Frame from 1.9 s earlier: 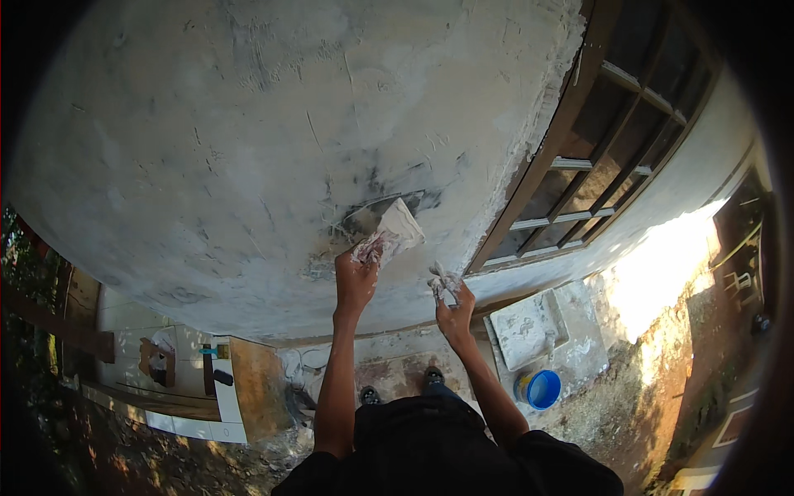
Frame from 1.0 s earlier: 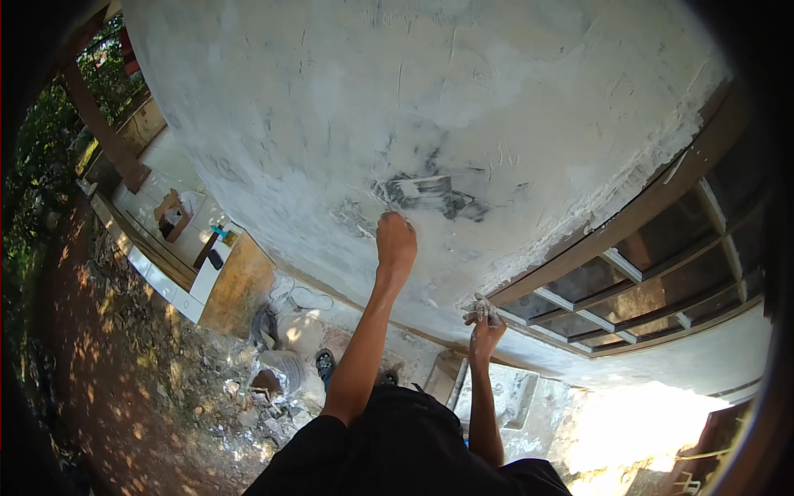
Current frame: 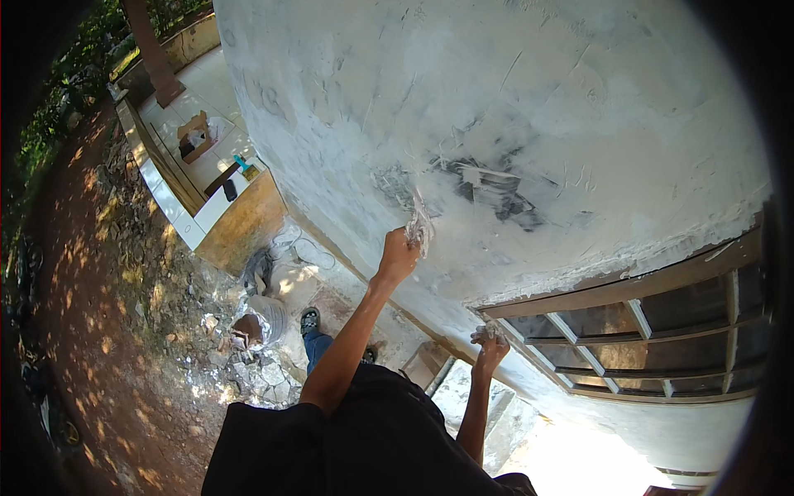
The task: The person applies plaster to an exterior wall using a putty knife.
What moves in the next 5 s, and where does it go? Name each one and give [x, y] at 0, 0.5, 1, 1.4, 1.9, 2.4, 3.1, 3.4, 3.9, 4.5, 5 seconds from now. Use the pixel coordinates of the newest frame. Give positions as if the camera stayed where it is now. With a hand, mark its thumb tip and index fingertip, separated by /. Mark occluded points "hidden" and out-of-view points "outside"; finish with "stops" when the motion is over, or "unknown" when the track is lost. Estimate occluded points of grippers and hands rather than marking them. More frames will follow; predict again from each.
wide plaster-covered putty knife: [419, 218] [394, 217] [392, 231] [404, 226] [393, 225] [391, 220] [417, 205] [416, 221] [422, 206] [406, 205] [383, 192]
left hand: [414, 239]/[414, 243] [390, 227]/[393, 227] [384, 247]/[385, 238] [402, 242]/[401, 236] [391, 235]/[391, 229] [386, 227]/[386, 219] [422, 212]/[419, 217] [411, 237]/[410, 239] [424, 219]/[421, 223] [408, 209]/[406, 213] [389, 208]/[388, 208]
right hand: [493, 332]/[488, 326] [469, 321]/[464, 315] [461, 321]/[452, 311] [460, 328]/[451, 319] [449, 317]/[440, 313] [449, 322]/[442, 320] [446, 333]/[440, 327] [454, 334]/[443, 325] [445, 347]/[436, 336] [465, 340]/[457, 331] [469, 344]/[458, 328]

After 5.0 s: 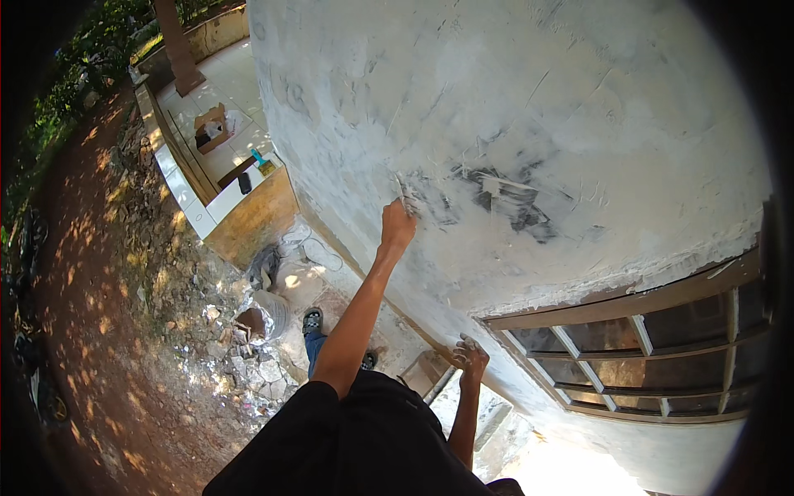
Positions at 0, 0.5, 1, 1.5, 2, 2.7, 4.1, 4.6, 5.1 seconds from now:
wide plaster-covered putty knife: [403, 196] [397, 212] [450, 221] [463, 236] [457, 219] [475, 218] [451, 236] [444, 228] [426, 213]
left hand: [408, 213]/[407, 212] [409, 228]/[410, 227] [442, 241]/[442, 241] [459, 246]/[458, 246] [467, 241]/[466, 239] [480, 253]/[477, 235] [441, 257]/[443, 238] [447, 253]/[446, 237] [405, 216]/[414, 206]
right hand: [475, 352]/[464, 337] [481, 346]/[472, 336] [529, 317]/[542, 312] [516, 291]/[537, 275] [536, 290]/[566, 280] [550, 287]/[580, 281] [550, 292]/[580, 288] stops

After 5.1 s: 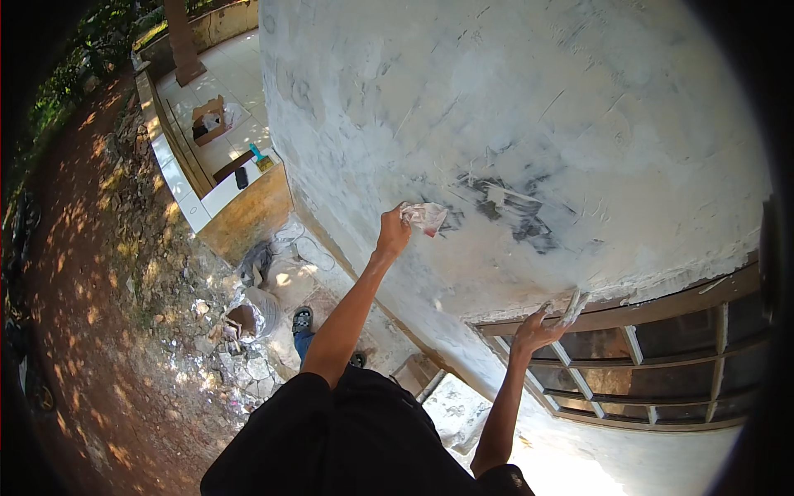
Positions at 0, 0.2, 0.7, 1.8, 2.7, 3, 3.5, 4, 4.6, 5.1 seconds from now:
wide plaster-covered putty knife: [426, 217] [412, 207] [382, 206] [382, 218] [447, 219] [391, 206] [420, 225] [450, 240] [450, 238] [455, 226]
left hand: [405, 219]/[414, 210] [400, 209]/[405, 198] [385, 222]/[385, 215] [397, 234]/[400, 228] [450, 250]/[450, 236] [399, 232]/[398, 213] [414, 248]/[415, 224] [435, 264]/[439, 241] [435, 265]/[439, 239] [449, 258]/[453, 228]

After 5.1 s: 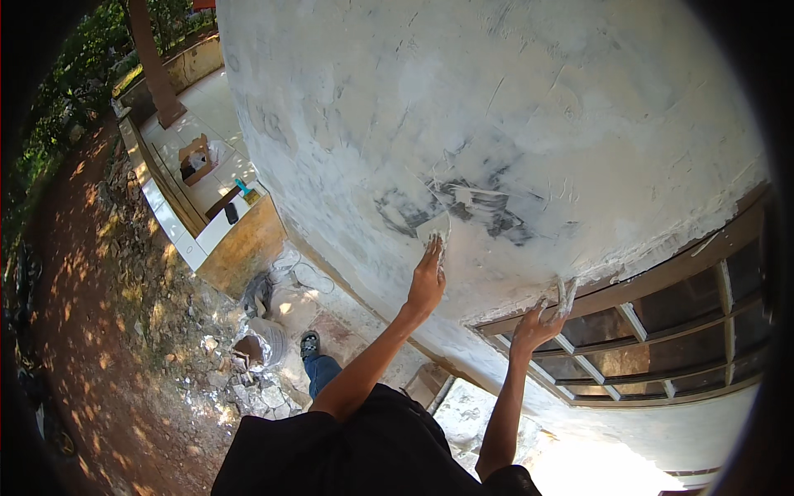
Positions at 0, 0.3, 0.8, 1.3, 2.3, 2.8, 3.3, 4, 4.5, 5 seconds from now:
wide plaster-covered putty knife: [434, 233] [390, 199] [427, 246] [453, 235] [415, 191] [479, 246] [473, 239] [480, 244] [459, 256] [450, 262]
left hand: [433, 265]/[432, 236] [397, 234]/[390, 206] [417, 273]/[420, 245] [445, 272]/[448, 242] [424, 243]/[417, 209] [470, 287]/[477, 253] [470, 278]/[482, 251] [469, 282]/[487, 261] [428, 286]/[444, 275] [424, 271]/[432, 257]
right hand: [543, 300]/[564, 292] [545, 300]/[565, 290] [547, 298]/[565, 289] [546, 301]/[565, 287] [544, 301]/[561, 286] [543, 305]/[561, 288] [544, 302]/[560, 288] [543, 301]/[559, 290] [479, 301]/[474, 289] [443, 275]/[446, 258]

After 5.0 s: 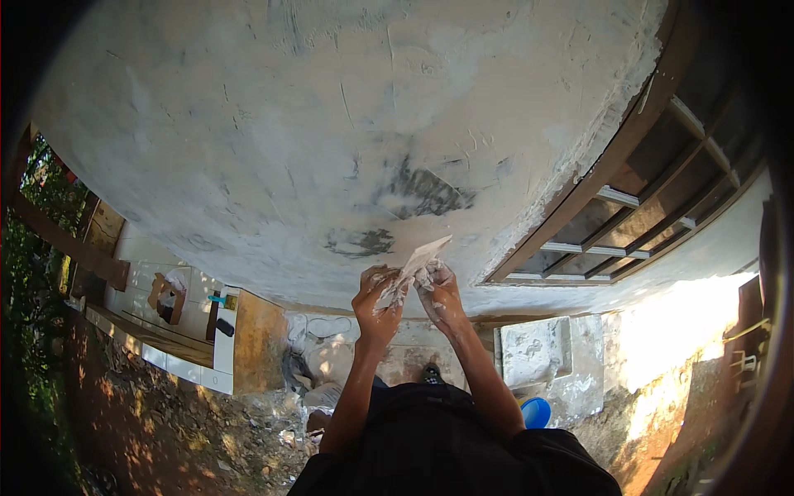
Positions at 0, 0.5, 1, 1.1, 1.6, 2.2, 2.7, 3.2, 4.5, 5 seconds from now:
wide plaster-covered putty knife: [419, 262] [409, 211] [380, 233] [372, 242] [401, 253] [390, 223] [402, 216] [422, 202] [452, 219] [447, 202]
left hand: [403, 286]/[401, 271] [382, 228]/[381, 221] [358, 251]/[356, 250] [351, 259]/[350, 259] [375, 278]/[381, 264] [317, 264]/[325, 253] [316, 266]/[326, 249] [314, 270]/[326, 254] [321, 271]/[331, 257] [324, 269]/[335, 255]
right hand: [421, 276]/[415, 258] [408, 237]/[404, 235] [386, 258]/[382, 258] [380, 269]/[376, 270] [371, 286]/[383, 278] [364, 255]/[369, 256] [380, 251]/[383, 253] [392, 235]/[396, 237] [444, 231]/[445, 222] [443, 213]/[443, 205]

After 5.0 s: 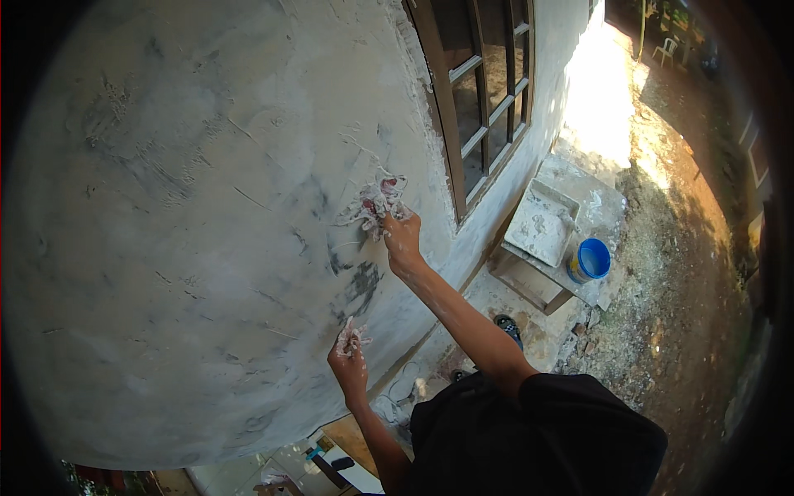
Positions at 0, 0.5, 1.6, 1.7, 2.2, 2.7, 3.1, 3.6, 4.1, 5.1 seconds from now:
wide plaster-covered putty knife: [376, 201] [361, 151] [396, 215] [369, 192] [384, 244] [370, 254] [335, 199] [384, 237] [364, 264] [379, 190]
right hand: [382, 210]/[376, 206] [378, 182]/[374, 174] [401, 232]/[394, 225] [378, 216]/[372, 211] [390, 258]/[382, 254] [377, 269]/[371, 266] [354, 228]/[348, 227] [385, 254]/[379, 251] [373, 281]/[368, 277] [394, 211]/[387, 211]

